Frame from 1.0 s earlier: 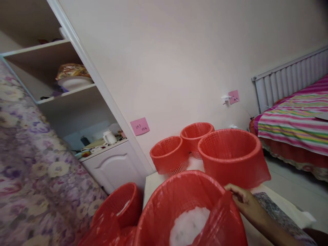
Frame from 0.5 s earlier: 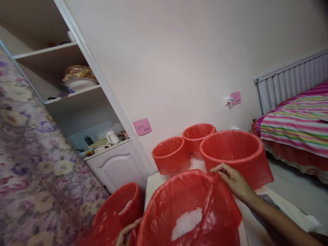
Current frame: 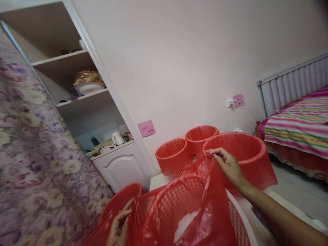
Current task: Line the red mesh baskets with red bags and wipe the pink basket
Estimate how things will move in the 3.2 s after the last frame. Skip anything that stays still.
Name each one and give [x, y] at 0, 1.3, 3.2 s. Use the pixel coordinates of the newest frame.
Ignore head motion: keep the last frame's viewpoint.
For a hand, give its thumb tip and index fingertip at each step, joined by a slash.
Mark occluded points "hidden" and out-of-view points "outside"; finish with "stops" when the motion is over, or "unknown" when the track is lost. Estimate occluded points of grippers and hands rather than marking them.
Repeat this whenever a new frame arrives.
red plastic bag: [187, 205] [184, 205] [183, 215]
right hand: [213, 156]/[209, 154] [207, 145]/[201, 152] [242, 170]/[235, 149]

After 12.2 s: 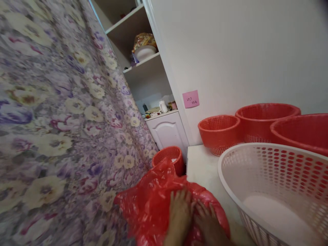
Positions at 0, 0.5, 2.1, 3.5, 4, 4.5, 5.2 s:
red plastic bag: [177, 205] [178, 206] [189, 212] [185, 216] [185, 217] [185, 218] [191, 210]
left hand: [195, 204]/[194, 195] [179, 204]/[173, 194] [205, 209]/[197, 191] [211, 228]/[199, 208] [213, 233]/[203, 212] [209, 216]/[196, 198] [219, 217]/[205, 198]

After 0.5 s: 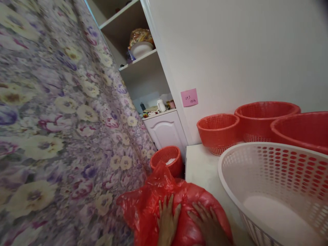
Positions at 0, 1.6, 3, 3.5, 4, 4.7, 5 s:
red plastic bag: [177, 208] [188, 216] [184, 219] [184, 221] [183, 222] [190, 214] [209, 208]
left hand: [177, 206]/[172, 196] [205, 213]/[197, 193] [211, 232]/[199, 210] [214, 238]/[203, 215] [208, 219]/[195, 200] [219, 221]/[205, 200] outside

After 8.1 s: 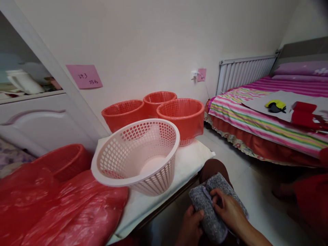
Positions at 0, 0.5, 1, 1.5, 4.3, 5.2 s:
pink mesh basket: [138, 156] [138, 156] [138, 156] [138, 156] [149, 186] [149, 191]
grey cleaning cloth: [215, 207] [214, 207] [209, 205] [200, 198] [171, 216] [171, 172]
left hand: [206, 212]/[204, 203] [207, 213]/[207, 202] [207, 203]/[205, 196] [198, 202]/[200, 205] [134, 213]/[128, 195] [134, 222]/[128, 204]
right hand: [215, 204]/[211, 196] [222, 192]/[221, 183] [219, 200]/[214, 188] [202, 212]/[200, 193] [177, 223]/[167, 207] [178, 186]/[169, 168]

